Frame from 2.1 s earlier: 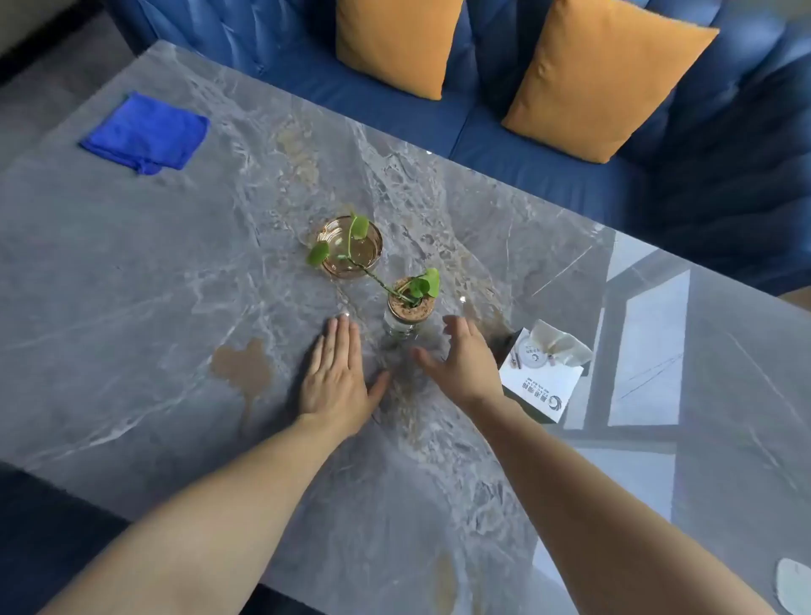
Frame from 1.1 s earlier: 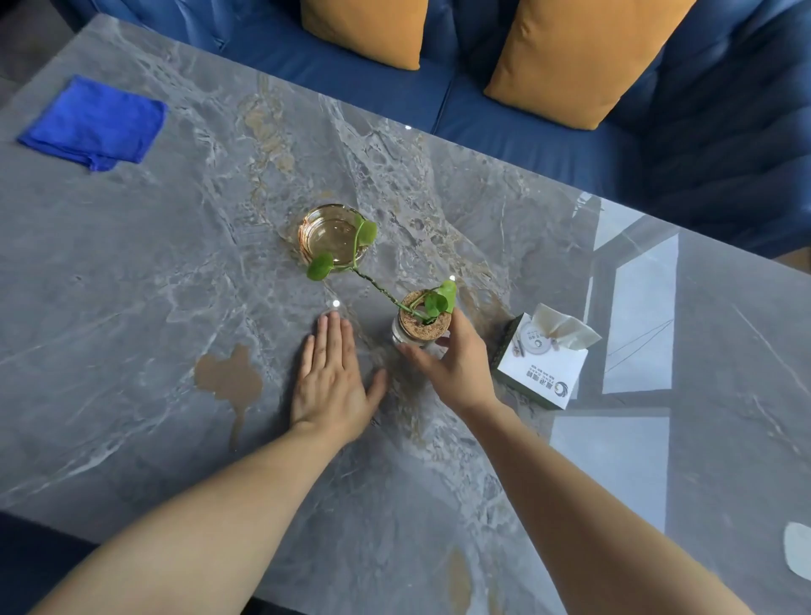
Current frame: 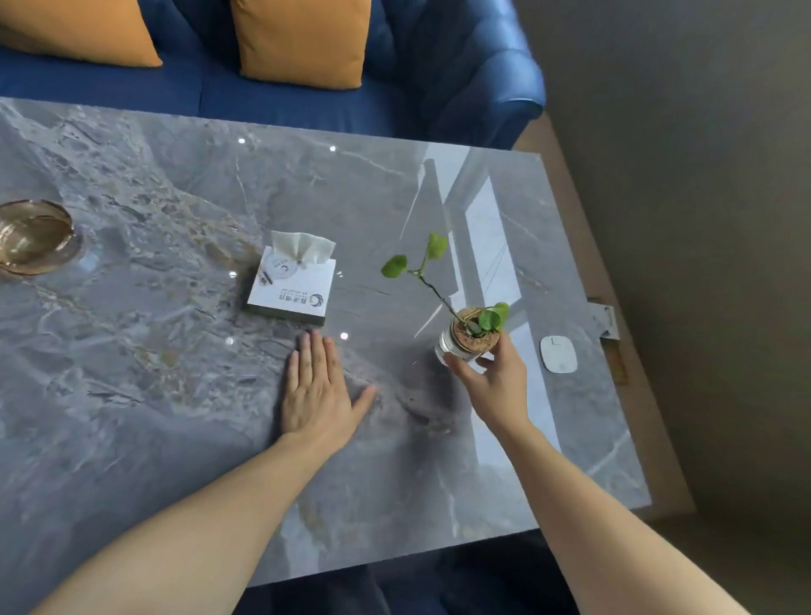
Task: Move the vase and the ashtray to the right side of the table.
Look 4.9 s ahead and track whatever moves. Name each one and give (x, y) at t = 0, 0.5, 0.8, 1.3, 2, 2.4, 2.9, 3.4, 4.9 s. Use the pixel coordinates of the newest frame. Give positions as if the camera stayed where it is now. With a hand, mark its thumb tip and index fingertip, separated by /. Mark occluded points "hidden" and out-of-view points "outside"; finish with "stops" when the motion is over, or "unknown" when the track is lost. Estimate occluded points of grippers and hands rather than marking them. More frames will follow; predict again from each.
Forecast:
glass vase with green plant: (469, 336) (508, 303) stops
amber glass ashtray: (34, 237) (34, 237) (34, 237) (34, 237) (34, 237) (34, 237) (34, 237) (34, 237) (219, 314)
left hand: (371, 386)/(322, 342) (370, 387)/(323, 340) (372, 387)/(323, 340) (373, 386)/(324, 339) (249, 372)/(229, 344) (154, 349)/(96, 315) (104, 317)/(28, 294) (102, 314)/(28, 290) (131, 328)/(67, 302)
right hand: (446, 353)/(469, 336) (491, 316)/(512, 303) (493, 314)/(513, 301) (488, 314)/(513, 298) (355, 374)/(376, 341) (257, 356)/(284, 323) (149, 301)/(175, 263) (54, 250)/(98, 231) (243, 320)/(241, 309)

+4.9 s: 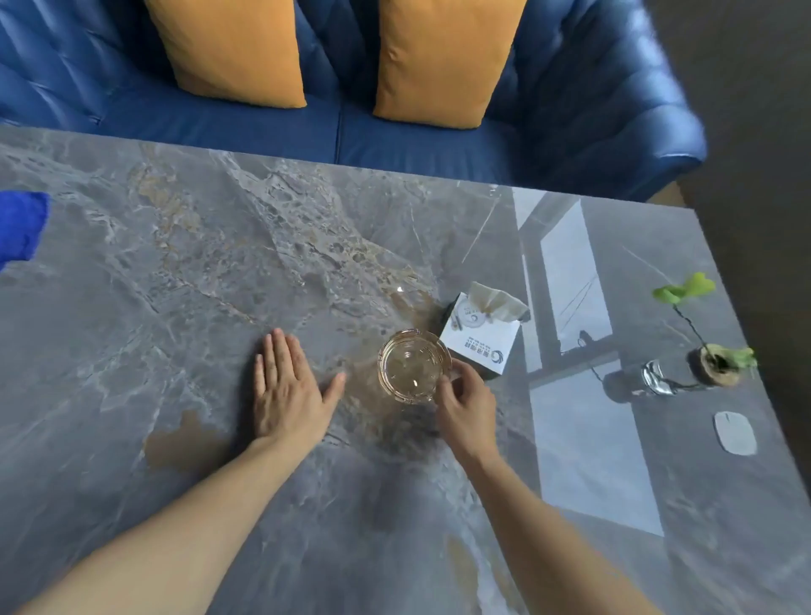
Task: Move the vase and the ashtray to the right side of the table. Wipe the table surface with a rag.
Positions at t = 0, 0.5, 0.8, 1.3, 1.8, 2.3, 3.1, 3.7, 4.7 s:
amber glass ashtray: (414, 366) (556, 436) (629, 451) (678, 434) (680, 433) (683, 434) (686, 438) (686, 438) hidden
left hand: (340, 374)/(284, 343) (483, 447)/(440, 394) (538, 458)/(495, 403) (547, 453)/(507, 396) (548, 452)/(506, 395) (550, 452)/(505, 396) (519, 447)/(490, 393) (398, 412)/(368, 359) (138, 385)/(92, 335)
right hand: (443, 378)/(439, 365) (588, 458)/(584, 444) (664, 473)/(659, 462) (713, 459)/(709, 447) (717, 459)/(710, 448) (723, 457)/(708, 457) (600, 438)/(615, 429) (478, 413)/(501, 382) (244, 357)/(270, 289)

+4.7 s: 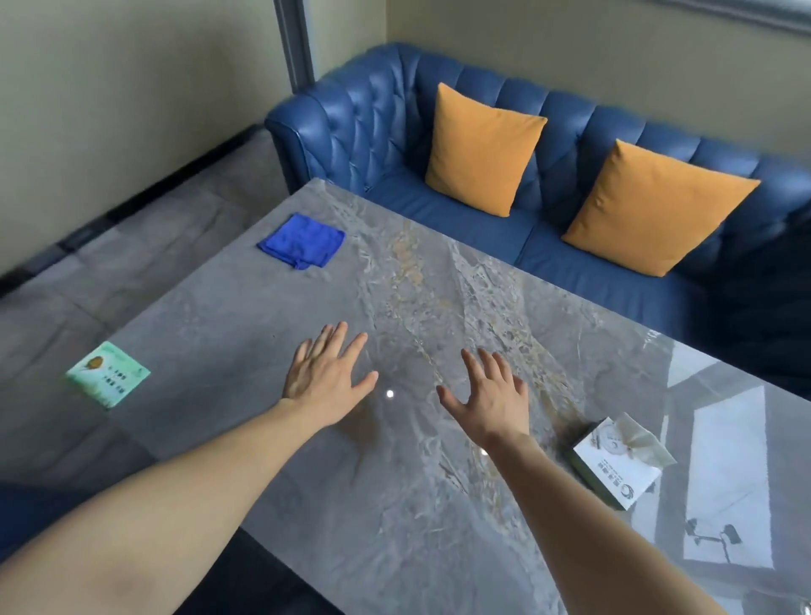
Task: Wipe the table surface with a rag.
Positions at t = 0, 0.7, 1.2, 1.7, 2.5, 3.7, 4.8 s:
blue rag: (302, 241) (302, 241) (302, 241) (307, 249) (325, 252) (361, 356) (317, 468)
left hand: (374, 369)/(360, 328) (289, 279)/(281, 257) (283, 219)/(284, 209) (299, 218)/(302, 212) (298, 232)/(300, 233) (305, 334)/(310, 305) (305, 346)/(316, 319)
right hand: (440, 381)/(468, 344) (341, 292)/(371, 275) (322, 236)/(344, 230) (325, 228)/(335, 230) (350, 256)/(348, 256) (314, 333)/(352, 315) (282, 440)/(313, 416)

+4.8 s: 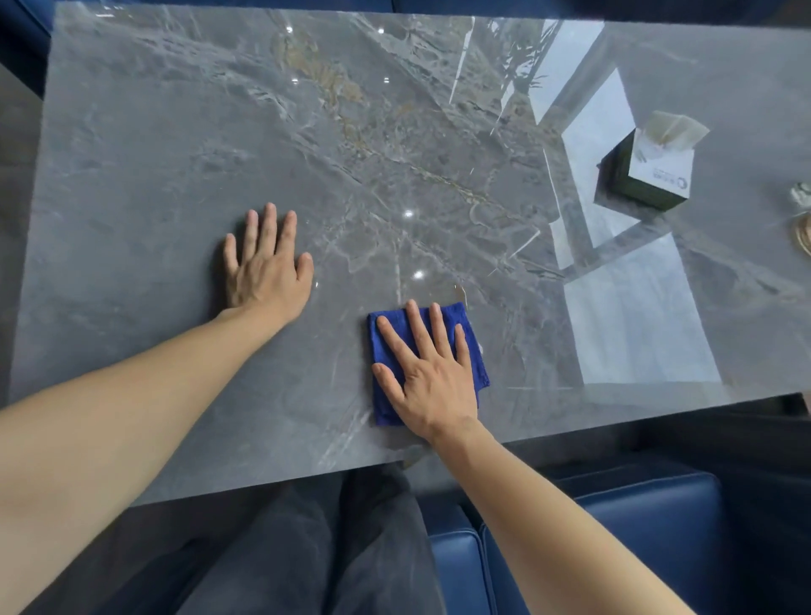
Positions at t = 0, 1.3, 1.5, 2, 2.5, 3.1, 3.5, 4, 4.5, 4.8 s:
blue rag: (426, 360) (481, 273) (445, 215) (463, 247) (499, 350) (562, 437) (549, 263) (535, 262) (566, 364) (578, 401)
left hand: (302, 256)/(285, 216) (387, 285)/(367, 239) (387, 284)/(367, 238) (386, 284)/(366, 237) (386, 284)/(367, 239) (475, 289)/(460, 240) stops
right hand: (382, 362)/(388, 317) (476, 263)/(478, 228) (434, 203)/(433, 176) (421, 251)/(432, 213) (458, 351)/(470, 308) (551, 439)/(551, 407) (536, 258)/(545, 229) (502, 265)/(511, 228) (534, 370)/(543, 329) (556, 402)/(563, 362)

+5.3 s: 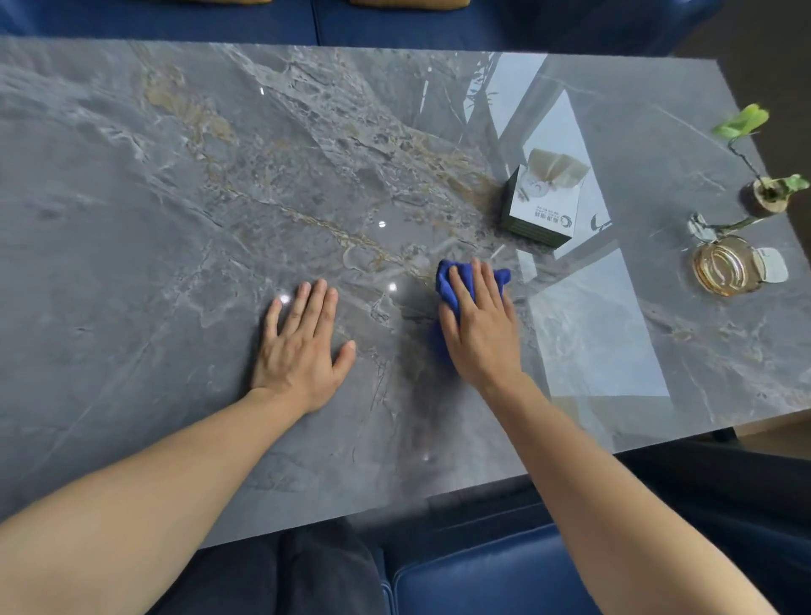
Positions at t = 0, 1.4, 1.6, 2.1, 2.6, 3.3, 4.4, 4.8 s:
blue rag: (466, 304) (463, 424) (381, 375) (207, 297) (53, 222) (23, 165) (4, 151) (4, 151)
left hand: (347, 342)/(325, 290) (385, 352)/(382, 350) (348, 345)/(379, 348) (107, 247)/(159, 248) outside outside outside (86, 223)/(68, 229)
right hand: (447, 301)/(459, 270) (442, 438)/(449, 389) (343, 391)/(358, 335) (175, 245)/(194, 299) (18, 166)/(36, 195) outside/(12, 118) (33, 151)/(77, 135) (195, 212)/(227, 204)

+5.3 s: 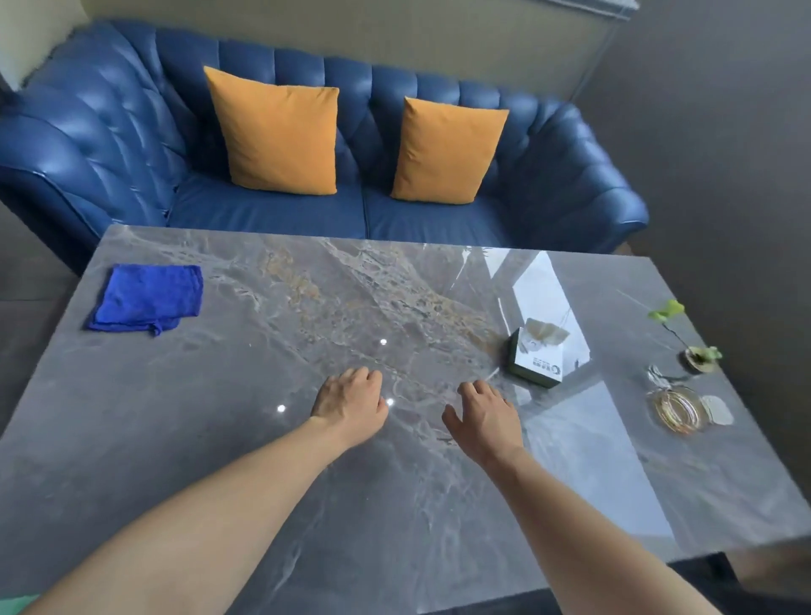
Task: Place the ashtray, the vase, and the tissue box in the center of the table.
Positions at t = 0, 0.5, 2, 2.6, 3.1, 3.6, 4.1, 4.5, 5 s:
amber glass ashtray: (678, 411) (678, 411) (688, 411) (671, 419) (601, 392) (456, 349) (333, 321) (282, 302) (263, 294)
left hand: (381, 392)/(372, 391) (479, 417)/(468, 406) (566, 446)/(542, 406) (570, 444)/(546, 404) (535, 420)/(512, 383) (326, 386)/(283, 358) (301, 390)/(259, 359) stops
right hand: (447, 405)/(462, 400) (551, 440)/(564, 442) (666, 412)/(709, 417) (649, 426)/(674, 422) (582, 408)/(607, 381) (440, 371)/(470, 337) (317, 342)/(351, 311) (262, 320)/(301, 292) (246, 318)/(286, 280)

